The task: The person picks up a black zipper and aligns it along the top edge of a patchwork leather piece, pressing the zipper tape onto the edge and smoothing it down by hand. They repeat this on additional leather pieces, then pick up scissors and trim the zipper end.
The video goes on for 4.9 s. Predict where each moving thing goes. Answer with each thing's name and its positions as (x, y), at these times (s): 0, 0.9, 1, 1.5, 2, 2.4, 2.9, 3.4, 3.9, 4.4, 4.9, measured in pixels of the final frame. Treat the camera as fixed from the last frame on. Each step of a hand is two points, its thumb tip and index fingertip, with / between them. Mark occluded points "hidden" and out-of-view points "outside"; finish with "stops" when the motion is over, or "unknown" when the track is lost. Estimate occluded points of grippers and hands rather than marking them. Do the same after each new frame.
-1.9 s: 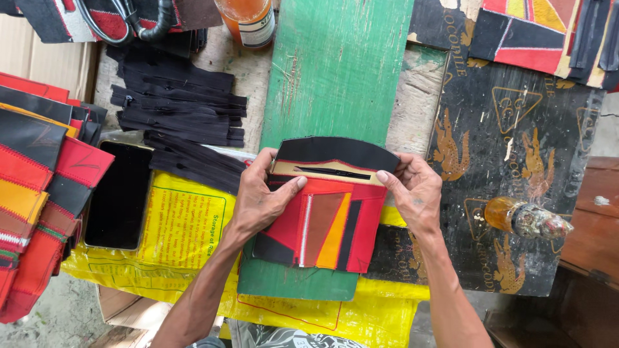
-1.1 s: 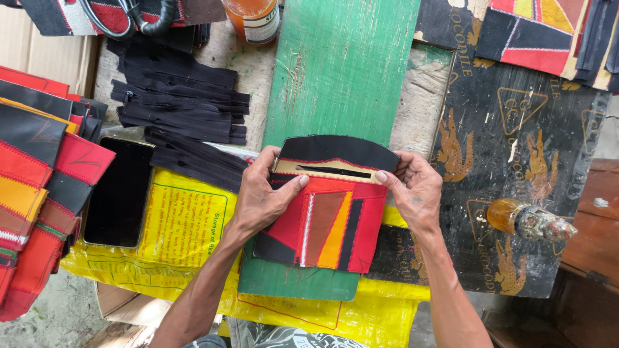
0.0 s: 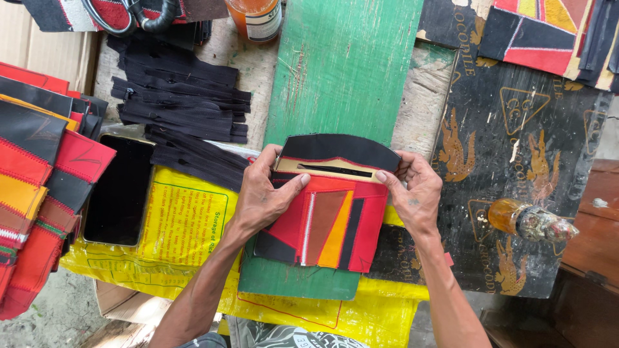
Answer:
patchwork leather panel with white stripe: (324, 204) (327, 200) (327, 200) (327, 201) (329, 204) (324, 201) (322, 201) (322, 202) (321, 202) (312, 203) (304, 199)
black zipper: (335, 170) (335, 167) (335, 167) (335, 167) (336, 171) (328, 168) (327, 167) (326, 167) (325, 166) (318, 166) (313, 163)
left hand: (307, 175)/(294, 161) (309, 168)/(293, 159) (309, 168)/(293, 159) (309, 168)/(293, 158) (305, 170)/(309, 164) (274, 164)/(282, 155) (266, 162)/(274, 157) (266, 162)/(273, 156) (263, 162)/(273, 155) (251, 160)/(254, 133) (242, 157)/(245, 128)
right hand: (377, 171)/(389, 152) (371, 173)/(375, 168) (372, 173)/(374, 167) (370, 175)/(372, 167) (374, 177)/(370, 172) (370, 175)/(362, 163) (370, 177)/(357, 164) (372, 178)/(352, 162) (351, 175)/(348, 157) (348, 178)/(325, 158) (338, 178)/(309, 157)

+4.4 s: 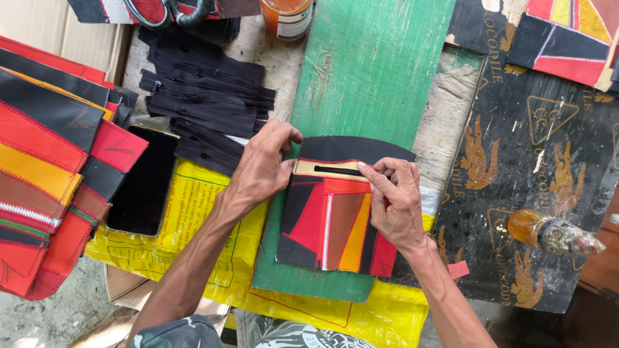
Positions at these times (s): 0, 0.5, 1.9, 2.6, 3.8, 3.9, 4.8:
patchwork leather panel with white stripe: (345, 206) (338, 202) (328, 183) (321, 185) (318, 199) (320, 200) (348, 226)
black zipper: (348, 172) (343, 168) (333, 151) (325, 154) hidden hidden (355, 186)
left hand: (291, 163)/(297, 139) (284, 159)/(290, 133) (279, 144)/(280, 114) (274, 148)/(273, 118) (277, 159)/(273, 132) (280, 156)/(274, 128) (319, 188)/(326, 173)
right hand: (378, 185)/(360, 166) (369, 184)/(346, 164) (314, 158)/(316, 149) (303, 162)/(300, 149) (292, 171)/(295, 155) (296, 172)/(298, 155) (363, 195)/(362, 183)

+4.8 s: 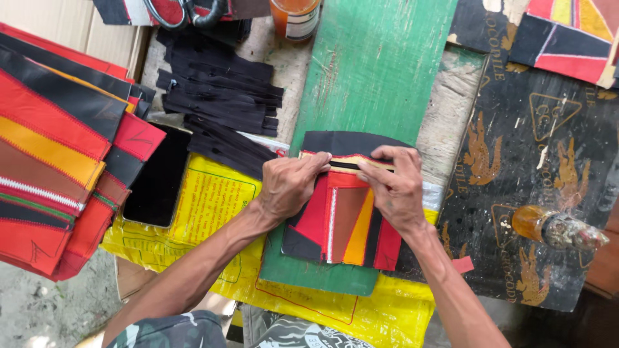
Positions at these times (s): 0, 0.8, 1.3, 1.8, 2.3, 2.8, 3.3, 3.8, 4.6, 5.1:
patchwork leather panel with white stripe: (348, 200) (371, 220) (367, 232) (368, 230) (434, 250) (368, 171) (369, 167) (362, 164) (365, 161) (371, 165)
black zipper: (354, 166) (386, 185) (373, 194) (379, 197) (441, 252) (354, 210) (353, 204) (347, 202) (350, 199) (358, 205)
left hand: (323, 167)/(329, 154) (365, 188)/(374, 177) (325, 186)/(328, 171) (340, 191)/(323, 167) (334, 234)/(331, 223) (326, 252)/(337, 239) (366, 266)/(365, 226) (317, 249)/(310, 211) (309, 172)/(302, 168) (345, 182)/(336, 174)
right hand: (362, 175)/(360, 164) (415, 195)/(419, 182) (417, 199)/(451, 167) (424, 203)/(442, 184) (508, 260)/(539, 251) (408, 260)/(397, 247) (395, 259)/(385, 244) (392, 255)/(382, 239) (396, 239)/(390, 231) (402, 209)/(410, 203)

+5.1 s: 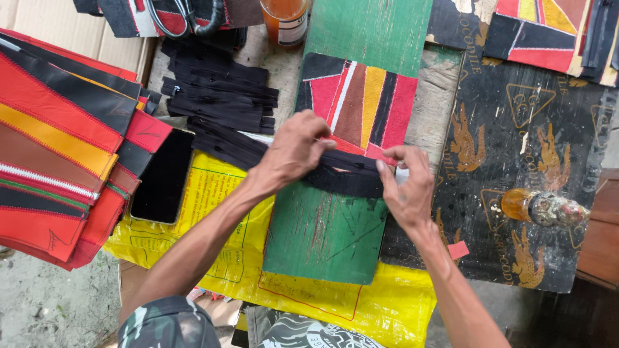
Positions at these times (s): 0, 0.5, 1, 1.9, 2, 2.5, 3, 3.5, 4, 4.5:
patchwork leather panel with white stripe: (352, 126) (353, 125) (350, 124) (354, 135) (355, 137) (359, 150) (345, 158) (328, 160) (329, 164) (333, 159)
black zipper: (343, 161) (349, 164) (339, 159) (349, 170) (351, 173) (366, 190) (339, 190) (323, 192) (322, 196) (327, 191)
left hand: (331, 141)/(323, 135) (350, 150)/(339, 138) (323, 147)/(305, 131) (322, 155)/(303, 146) (334, 161)/(317, 151) (370, 179)/(354, 156) (307, 175)/(288, 160) (296, 178)/(277, 163) (296, 180)/(278, 162) (289, 175)/(287, 166)
right hand: (382, 164)/(387, 157) (363, 154)/(379, 151) (361, 157)/(381, 150) (385, 164)/(397, 160) (383, 165)/(399, 163) (384, 177)/(405, 174) (372, 183)/(397, 185) (355, 189)/(374, 188) (352, 192)/(372, 190) (366, 183)/(382, 180)

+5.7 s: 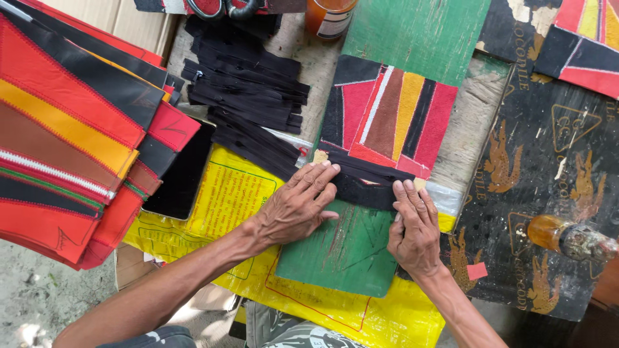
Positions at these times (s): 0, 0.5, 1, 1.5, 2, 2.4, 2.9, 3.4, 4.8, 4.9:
patchwork leather panel with white stripe: (383, 134) (408, 130) (423, 120) (414, 121) (402, 150) (395, 175) (388, 181) (389, 180) (156, 147) (137, 145)
black zipper: (368, 171) (383, 172) (388, 167) (375, 166) (371, 178) (367, 186) (368, 191) (369, 190) hidden hidden
left hand: (335, 216)/(330, 188) (361, 170)/(357, 167) (382, 153)/(369, 145) (344, 147)/(337, 139) (336, 169)/(332, 148) (327, 179)/(328, 158) (328, 171)/(325, 158) (327, 172)/(330, 161) unknown
right hand: (403, 212)/(398, 201) (417, 185)/(423, 179) (414, 176)/(421, 165) (415, 177)/(419, 168) (413, 197)/(414, 183) (409, 210)/(412, 195) (412, 213)/(416, 203) (436, 199)/(454, 174) (547, 183)/(538, 183) (596, 145)/(592, 142)

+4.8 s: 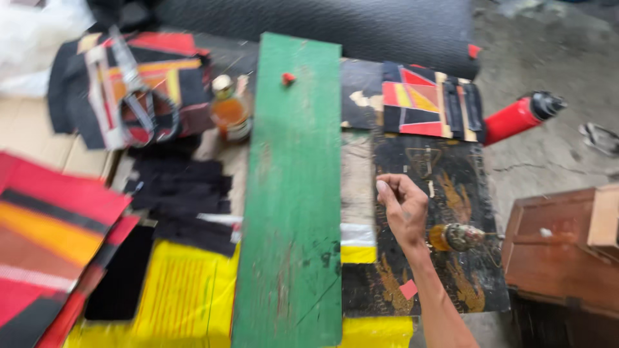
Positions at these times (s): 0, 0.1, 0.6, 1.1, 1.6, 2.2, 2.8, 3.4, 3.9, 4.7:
patchwork leather panel with white stripe: (94, 220) (78, 222) hidden hidden hidden hidden (36, 217) stops
patchwork leather panel with red and yellow triangles: (431, 102) (431, 102) (431, 102) (432, 87) (433, 90) (331, 159) (317, 247) (317, 255) (323, 284) (311, 294)
black zipper: (453, 108) (453, 108) (453, 108) (453, 108) (465, 91) (377, 142) (306, 209) (316, 202) (345, 221) (346, 216)
patchwork leather panel with orange strip: (468, 124) (468, 124) (467, 86) (481, 79) (485, 74) (426, 130) (409, 138) stops
black zipper: (472, 107) (472, 107) (472, 107) (472, 107) (482, 87) (453, 122) (432, 127) stops
right hand: (385, 182)/(382, 184) (404, 153)/(403, 152) (465, 88)/(468, 87) (485, 79)/(513, 73) (483, 74)/(510, 66) (468, 124)/(475, 110) (320, 201)/(318, 195) (303, 203)/(308, 196) (338, 209)/(342, 197) (351, 203)/(355, 196)

